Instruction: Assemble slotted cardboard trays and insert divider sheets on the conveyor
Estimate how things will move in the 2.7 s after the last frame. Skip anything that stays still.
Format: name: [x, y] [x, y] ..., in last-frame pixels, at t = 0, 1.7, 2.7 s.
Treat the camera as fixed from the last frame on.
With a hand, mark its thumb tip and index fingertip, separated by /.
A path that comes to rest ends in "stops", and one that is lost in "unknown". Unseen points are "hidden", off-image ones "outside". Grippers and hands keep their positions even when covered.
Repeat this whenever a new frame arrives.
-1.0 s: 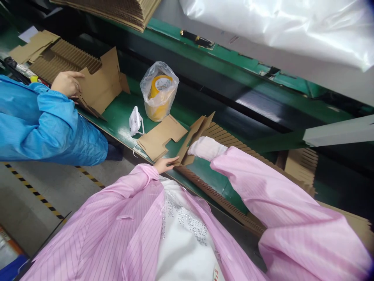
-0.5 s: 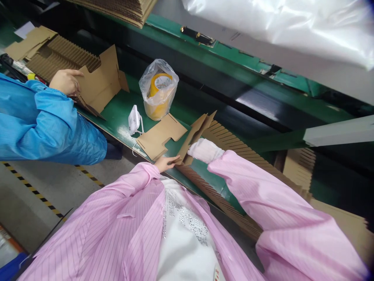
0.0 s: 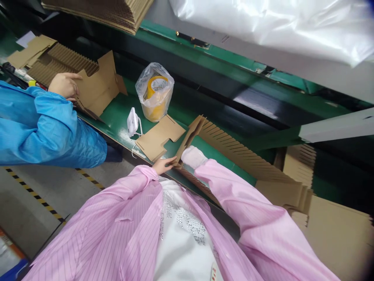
notched cardboard divider sheet: [158, 137] [158, 137] [164, 131]
left hand: [173, 167]/[176, 157] [161, 150]/[155, 135] [164, 141]/[157, 125]
right hand: [185, 158]/[186, 161] [294, 236]/[314, 246] [278, 217]/[299, 219]

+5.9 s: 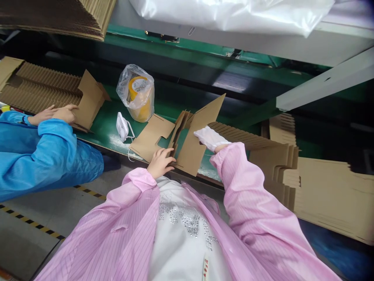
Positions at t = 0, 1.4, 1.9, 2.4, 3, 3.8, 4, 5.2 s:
notched cardboard divider sheet: [199, 137] [184, 136] [181, 137] [180, 138] [184, 129] stops
notched cardboard divider sheet: [151, 137] [151, 137] [151, 137] [151, 137] [153, 132] [216, 118] [266, 126] [210, 138]
left hand: [173, 168]/[174, 163] [163, 156]/[165, 157] [152, 151]/[154, 148] [159, 152]/[149, 137] [159, 153]/[152, 139] [184, 154]/[189, 141] [204, 171]/[210, 160] [172, 166]/[176, 162]
right hand: [199, 139]/[197, 143] [189, 145]/[186, 142] [173, 147]/[175, 145] [170, 145]/[173, 142] [187, 155]/[186, 153] [196, 146]/[190, 133] [218, 141]/[208, 138] [202, 147]/[203, 153]

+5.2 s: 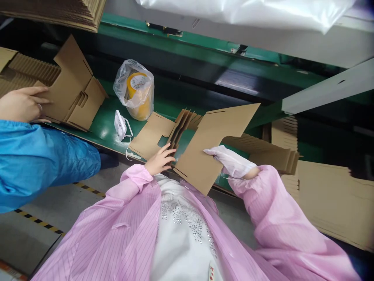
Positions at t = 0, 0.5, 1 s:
notched cardboard divider sheet: [210, 142] [202, 135] [195, 138]
right hand: [202, 149]/[203, 155] [200, 144]/[202, 142] [184, 143]/[189, 150]

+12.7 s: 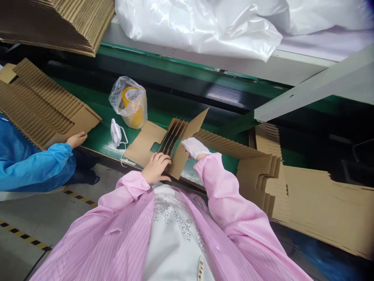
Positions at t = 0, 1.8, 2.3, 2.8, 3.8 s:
notched cardboard divider sheet: [186, 144] hidden hidden [175, 145] [175, 145]
left hand: [171, 182]/[171, 165] [148, 150]/[149, 144] [146, 150]/[138, 140] [147, 149]/[138, 139] unknown

